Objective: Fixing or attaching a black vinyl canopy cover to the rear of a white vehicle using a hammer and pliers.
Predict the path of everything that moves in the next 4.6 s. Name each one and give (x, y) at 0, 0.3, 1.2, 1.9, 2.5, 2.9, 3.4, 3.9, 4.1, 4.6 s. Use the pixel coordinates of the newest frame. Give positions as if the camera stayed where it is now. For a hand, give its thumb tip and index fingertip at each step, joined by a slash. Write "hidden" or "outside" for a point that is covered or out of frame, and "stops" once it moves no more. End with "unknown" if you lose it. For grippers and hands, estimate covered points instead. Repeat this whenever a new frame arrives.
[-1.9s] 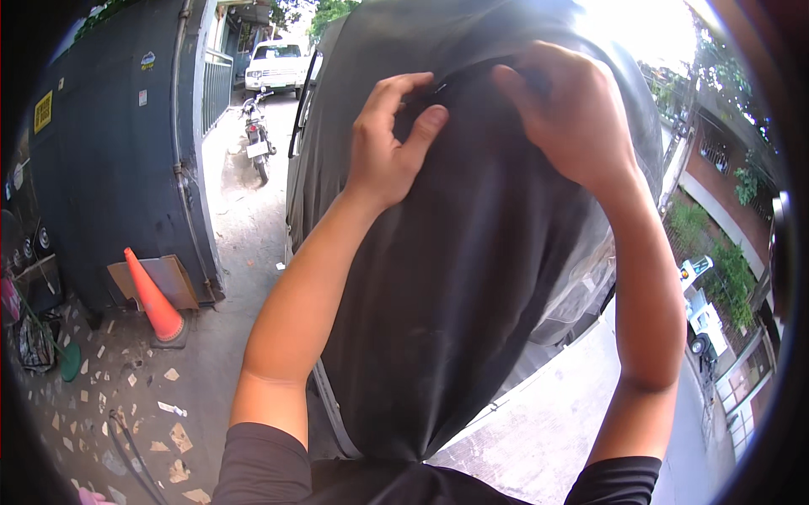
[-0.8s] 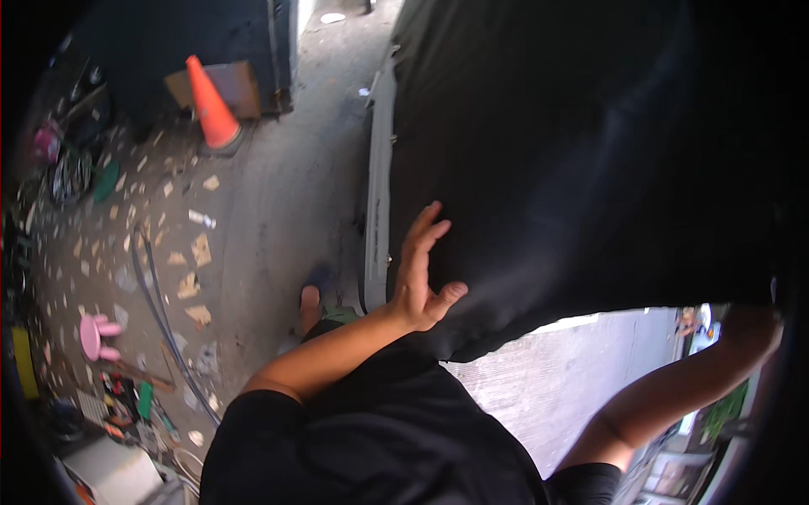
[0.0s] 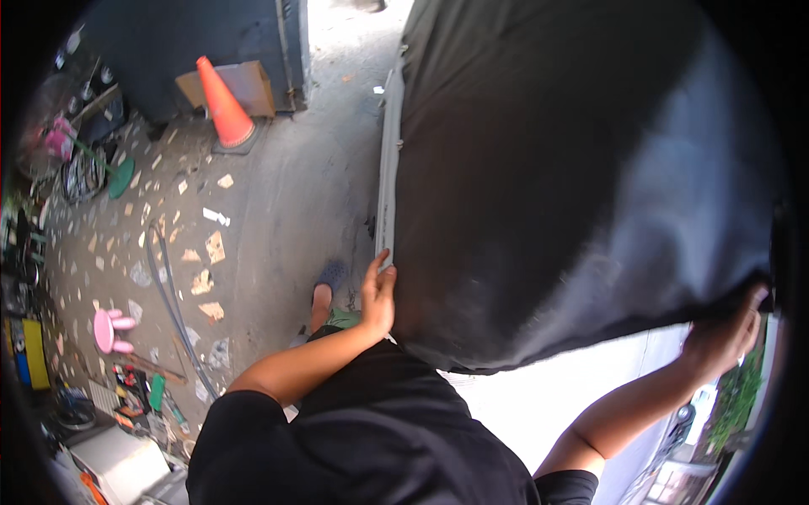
black vinyl canopy cover: (569, 177) (558, 184) (578, 173) (776, 275) (757, 275) (752, 270) (751, 276) (748, 284) (747, 280) (740, 241)
left hand: (388, 265)/(391, 250) (380, 271)/(370, 243) (369, 299)/(352, 277) unknown
right hand: (757, 290)/(737, 286) (520, 352)/(517, 350) (470, 358)/(473, 349) unknown

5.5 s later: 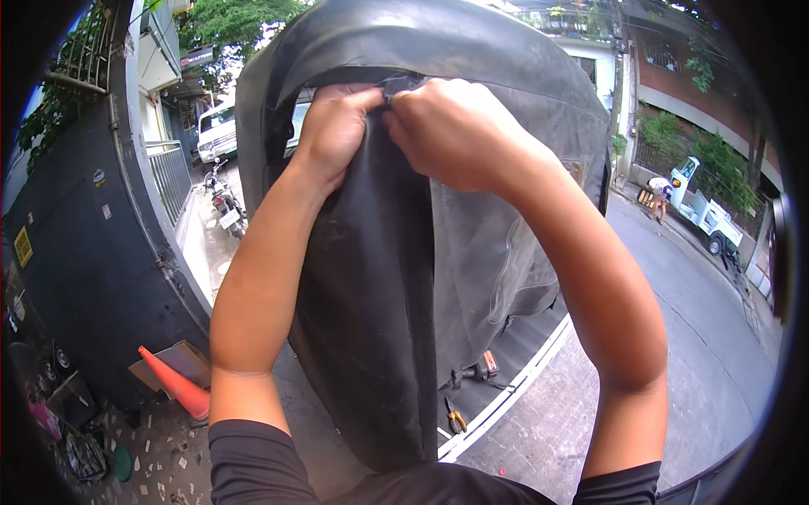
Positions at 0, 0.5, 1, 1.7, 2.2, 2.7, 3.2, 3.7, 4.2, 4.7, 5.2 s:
black vinyl canopy cover: (417, 227) (408, 244) (412, 247) (415, 260) (404, 298) (431, 225) (425, 212) (417, 235) (362, 308) (377, 331) (385, 341)
left hand: (385, 90)/(408, 87) (410, 87)/(403, 104) (384, 77)/(366, 80) (366, 78)/(369, 90) (387, 136)/(373, 86) (364, 67)/(364, 98) (359, 74)/(352, 85) (389, 79)/(375, 71) (402, 442)/(391, 454) (421, 457)/(415, 462) (443, 459)/(438, 463)
right hand: (405, 123)/(425, 136) (429, 215)/(450, 157) (487, 349)/(504, 292) (413, 354)/(402, 298) (414, 183)/(427, 158) (368, 194)/(387, 154) (379, 224)/(409, 206) (376, 261)/(401, 241) (433, 443)/(439, 428) (444, 468)/(445, 462) (454, 467)/(447, 474)

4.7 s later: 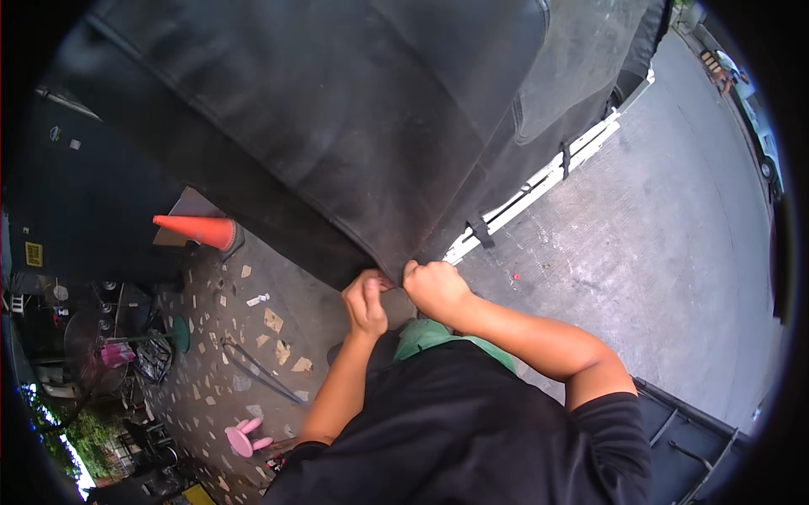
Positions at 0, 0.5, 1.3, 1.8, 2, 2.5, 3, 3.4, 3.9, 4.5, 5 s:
black vinyl canopy cover: (354, 114) (365, 124) (324, 104) (336, 92) (362, 63) (386, 46) (369, 51) (369, 51) (369, 51) (589, 7) (624, 2)
left hand: (388, 275)/(384, 279) (413, 279)/(411, 281) (382, 259)/(362, 259) (218, 63)/(107, 91) (397, 172)/(312, 133) (301, 181)/(302, 187) (375, 199)/(364, 212) (518, 314)/(514, 307) (582, 277)/(574, 271) (641, 63)/(624, 53) (656, 81)/(649, 81)
right hand: (420, 286)/(421, 279) (428, 288)/(426, 292) (384, 270)/(390, 270) (394, 266)/(393, 259) (396, 261)/(396, 258) (511, 342)/(513, 336) (592, 415)/(590, 414) (552, 336)/(550, 323) (613, 284)/(609, 281) (642, 254)/(637, 252) (645, 73)/(633, 81)

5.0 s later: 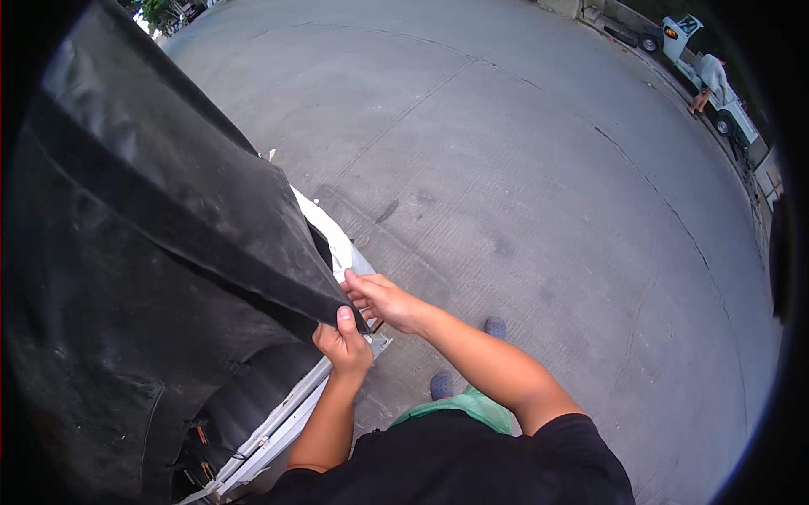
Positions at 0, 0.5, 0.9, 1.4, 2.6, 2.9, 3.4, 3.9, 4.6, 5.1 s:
black vinyl canopy cover: (139, 252) (161, 177) (149, 200) (145, 241) (237, 266) (275, 266) (131, 246) (109, 257) (131, 248) (80, 267)
left hand: (341, 306)/(349, 292) (383, 297)/(369, 282) (392, 289)/(361, 295) (381, 315)/(377, 315) (402, 298)/(380, 305) (393, 313)/(351, 316) (358, 295)/(358, 300) (352, 290)/(354, 292) (337, 305)/(350, 310) (316, 273)/(315, 291)
right hand: (349, 268)/(336, 292) (313, 182)/(300, 211) (311, 202)/(336, 227) (338, 245)/(349, 273) (386, 284)/(384, 299) (381, 287)/(368, 294) (360, 300)/(348, 306) (361, 293)/(343, 295) (357, 315)/(339, 312) (205, 176)/(214, 129)

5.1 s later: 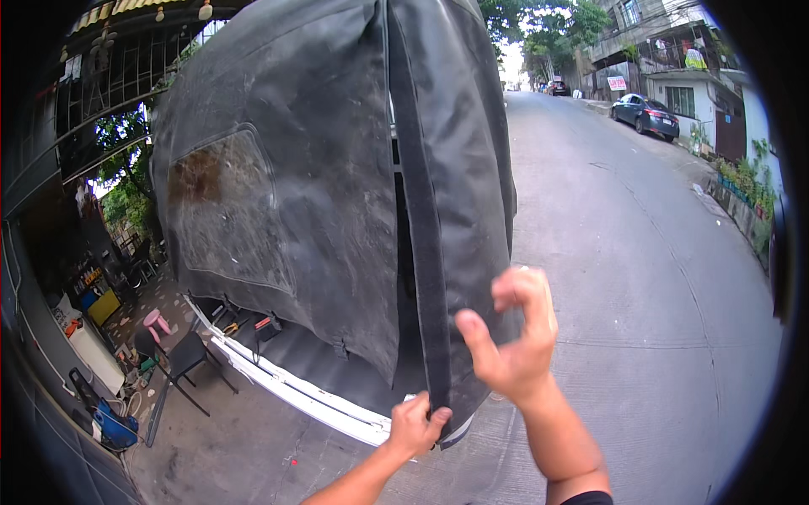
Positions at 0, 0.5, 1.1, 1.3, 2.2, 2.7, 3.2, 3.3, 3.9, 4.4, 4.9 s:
black vinyl canopy cover: (348, 202) (347, 169) (347, 165) (345, 166) (341, 148) (339, 145) (333, 138) (331, 135) (348, 129) (294, 106) (317, 102)
left hand: (448, 399)/(434, 403) (389, 36)/outside (424, 60)/(400, 22) (397, 61)/(386, 58) (392, 15)/outside (409, 15)/(370, 5) (387, 13)/outside (384, 19)/outside (417, 119)/(455, 124) (372, 28)/(356, 10) outside
right hand: (469, 311)/(501, 294) (412, 28)/outside (424, 53)/(422, 40) (400, 68)/(396, 83) outside outside outside outside (433, 31)/(431, 52) (413, 80)/(420, 81) outside

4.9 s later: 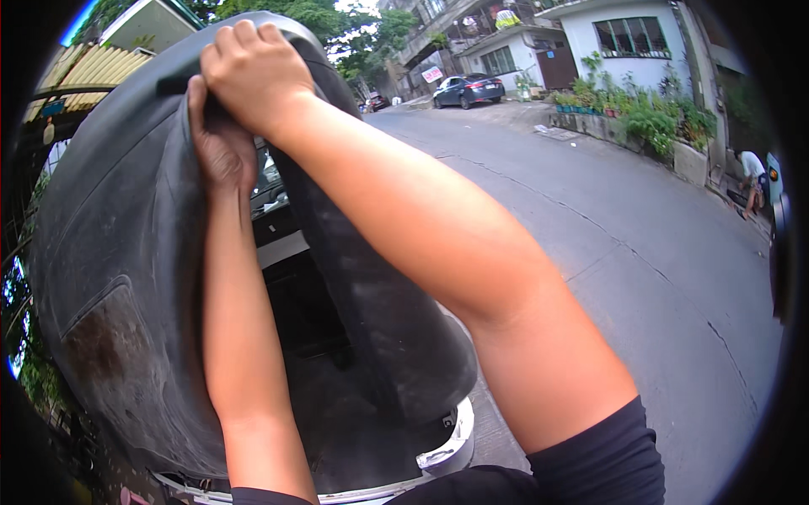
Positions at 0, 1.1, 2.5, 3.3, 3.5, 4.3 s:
black vinyl canopy cover: (171, 240) (161, 280) (159, 279) (177, 265) (179, 258) (159, 268)
left hand: (184, 82)/(218, 56) (193, 77)/(221, 70) (207, 82)/(227, 82) (205, 73)/(230, 66) (191, 74)/(206, 62) (206, 74)/(226, 63)
right hand: (215, 71)/(219, 55) (221, 98)/(213, 77) (231, 71)/(240, 112) (257, 112)/(246, 66) (235, 88)/(236, 56) (228, 84)/(232, 78)

